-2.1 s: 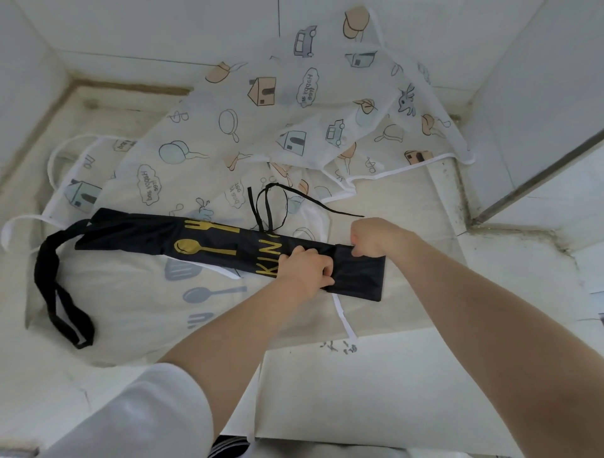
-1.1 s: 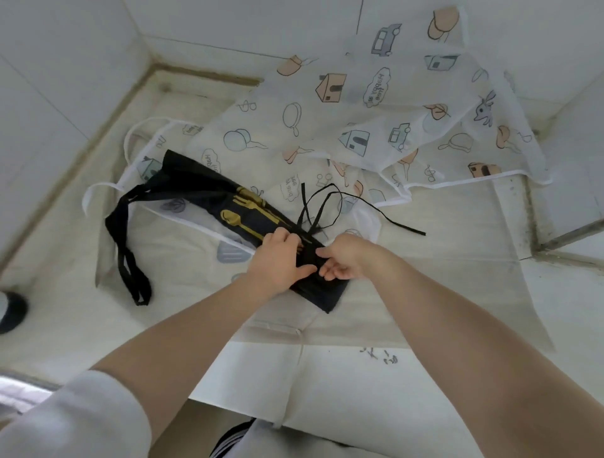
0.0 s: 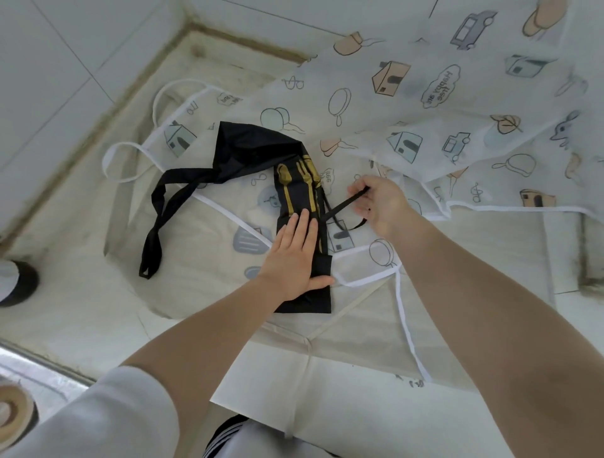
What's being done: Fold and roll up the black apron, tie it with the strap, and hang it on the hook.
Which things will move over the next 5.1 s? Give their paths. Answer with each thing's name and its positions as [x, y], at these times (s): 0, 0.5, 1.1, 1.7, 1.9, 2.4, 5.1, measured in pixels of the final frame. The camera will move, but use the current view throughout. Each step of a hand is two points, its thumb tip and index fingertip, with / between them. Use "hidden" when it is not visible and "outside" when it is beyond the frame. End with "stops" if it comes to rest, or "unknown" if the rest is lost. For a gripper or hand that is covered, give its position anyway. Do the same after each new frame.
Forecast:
black apron: [299, 196] [301, 198] [298, 205] [298, 206] [299, 209] [300, 203] [324, 233]
left hand: [334, 274]/[312, 215] [305, 249]/[315, 227] [304, 259]/[298, 262] [298, 307]/[299, 252] [287, 316]/[303, 247] [294, 228]/[280, 221] [306, 225]/[306, 209]
right hand: [360, 184]/[359, 187] [400, 199]/[405, 225] [385, 214]/[410, 186] [329, 289]/[312, 259] [328, 309]/[310, 257] [321, 237]/[329, 254] [339, 221]/[332, 225]

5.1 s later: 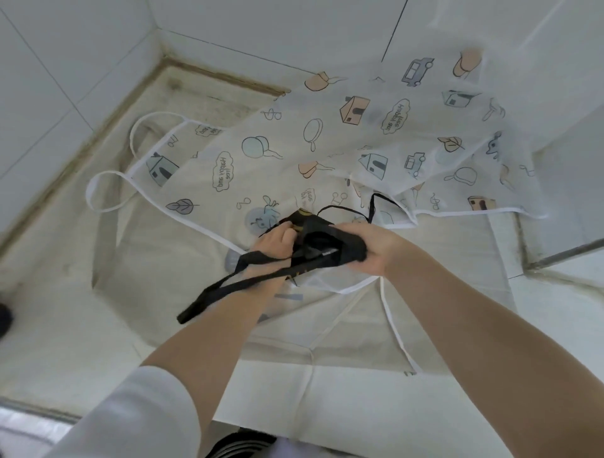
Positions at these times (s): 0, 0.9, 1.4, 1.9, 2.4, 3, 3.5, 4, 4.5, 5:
black apron: [313, 244] [335, 280] [341, 280] [328, 300] [345, 287] [358, 260] [350, 255] [386, 174] [480, 162] [513, 180]
left hand: [295, 239]/[292, 224] [274, 298]/[287, 274] [302, 271]/[319, 242] [320, 308]/[314, 251] [317, 270]/[335, 236] [326, 240]/[354, 231] [312, 227]/[349, 215] [348, 179]/[389, 151] [454, 146]/[468, 126] [518, 158]/[528, 164]
right hand: [328, 231]/[322, 235] [353, 258]/[358, 271] [328, 270]/[330, 276] [317, 274]/[325, 283] [334, 278]/[333, 276] [347, 241]/[341, 238] [340, 240]/[342, 249] [385, 197]/[387, 195] [483, 170]/[492, 175] [494, 196]/[497, 179]

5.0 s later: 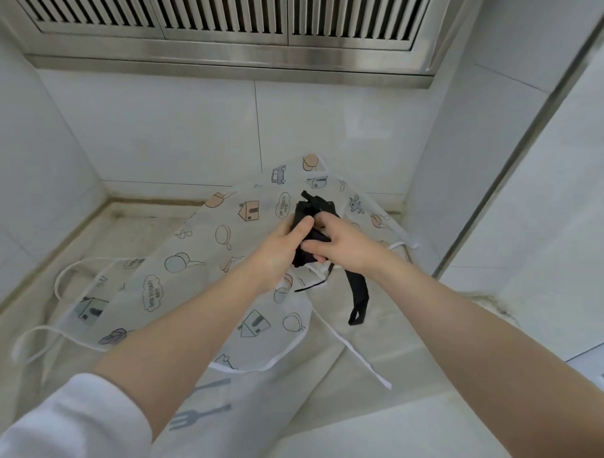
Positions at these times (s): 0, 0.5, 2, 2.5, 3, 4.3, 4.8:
black apron: [312, 229] [305, 234] [315, 257] [318, 277] [324, 250] [304, 232] [315, 244]
left hand: [309, 215]/[319, 217] [285, 216]/[296, 213] [298, 249]/[292, 231] [288, 242]/[301, 244] [274, 239]/[293, 270] [305, 237]/[296, 199] [306, 244]/[310, 211]
right hand: [303, 242]/[304, 231] [326, 229]/[317, 221] [326, 249]/[321, 246] [330, 268]/[320, 265] [339, 252]/[332, 241] [318, 236]/[313, 212] [313, 232]/[327, 214]

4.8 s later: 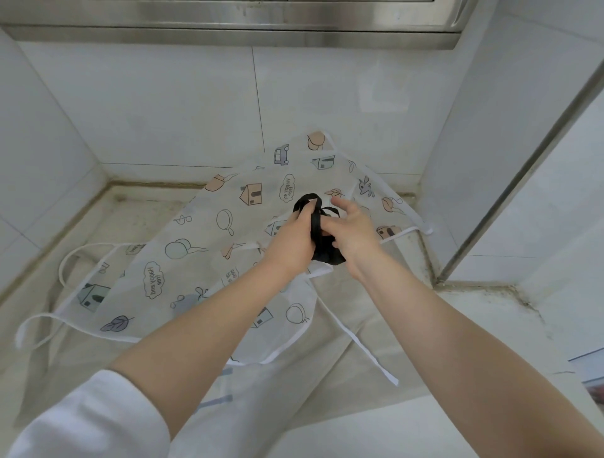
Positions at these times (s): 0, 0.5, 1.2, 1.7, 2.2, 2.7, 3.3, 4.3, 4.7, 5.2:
black apron: [319, 231] [319, 238] [302, 246] [303, 243] [312, 258] [306, 232] [288, 305] [293, 324] [288, 316] [295, 299]
left hand: [309, 232]/[313, 195] [313, 237]/[315, 219] [289, 244]/[294, 225] [291, 239]/[293, 218] [288, 252]/[303, 229] [290, 232]/[280, 224] [274, 263]/[285, 270] [294, 290]/[299, 308] [284, 294]/[288, 314] [291, 269]/[284, 289]
right hand: [317, 219]/[332, 199] [327, 226]/[332, 215] [390, 218]/[383, 216] [297, 260]/[302, 249] [314, 246]/[321, 237] [324, 226]/[330, 229] [321, 296]/[314, 295] [301, 294]/[292, 291] [320, 279]/[316, 288] [302, 274]/[289, 263]

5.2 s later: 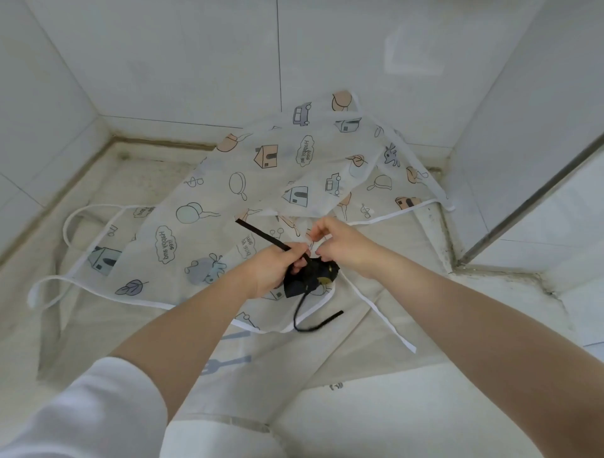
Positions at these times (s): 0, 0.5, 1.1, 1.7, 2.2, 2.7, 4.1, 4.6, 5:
black apron: [311, 276] [300, 297] [302, 288] [289, 280] [290, 285] [285, 279] [284, 290] [287, 294] [289, 296]
left hand: [307, 244]/[300, 265] [298, 279]/[309, 278] [293, 266]/[305, 263] [246, 264]/[255, 269] [281, 230]/[287, 235] [280, 261]/[283, 273] [282, 269]/[271, 283] [282, 272]/[276, 287] [276, 289]/[278, 283]
right hand: [319, 250]/[305, 237] [307, 278]/[317, 282] [299, 242]/[297, 248] [297, 258]/[297, 270] [283, 266]/[293, 278] [280, 231]/[274, 237] [251, 231]/[236, 241] [282, 281]/[272, 266] [290, 284]/[282, 283]

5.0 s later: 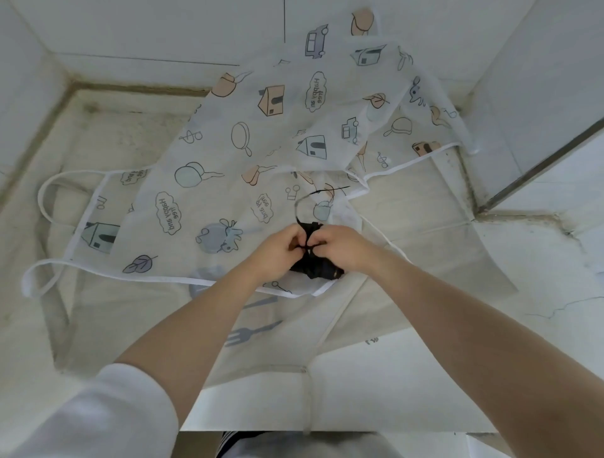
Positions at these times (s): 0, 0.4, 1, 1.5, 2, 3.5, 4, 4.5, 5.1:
black apron: [315, 257] [324, 256] [320, 247] [330, 232] [332, 228] [399, 187] [555, 198] hidden hidden
left hand: [300, 251]/[303, 245] [311, 252]/[319, 249] [281, 241]/[274, 240] [286, 224]/[294, 218] [289, 184]/[297, 206] [409, 140]/[405, 74] [545, 193]/[537, 180] unknown
right hand: [315, 245]/[304, 244] [326, 241]/[326, 244] [355, 240]/[340, 242] [372, 232]/[362, 238] [354, 186]/[352, 204] [436, 117]/[431, 130] outside unknown

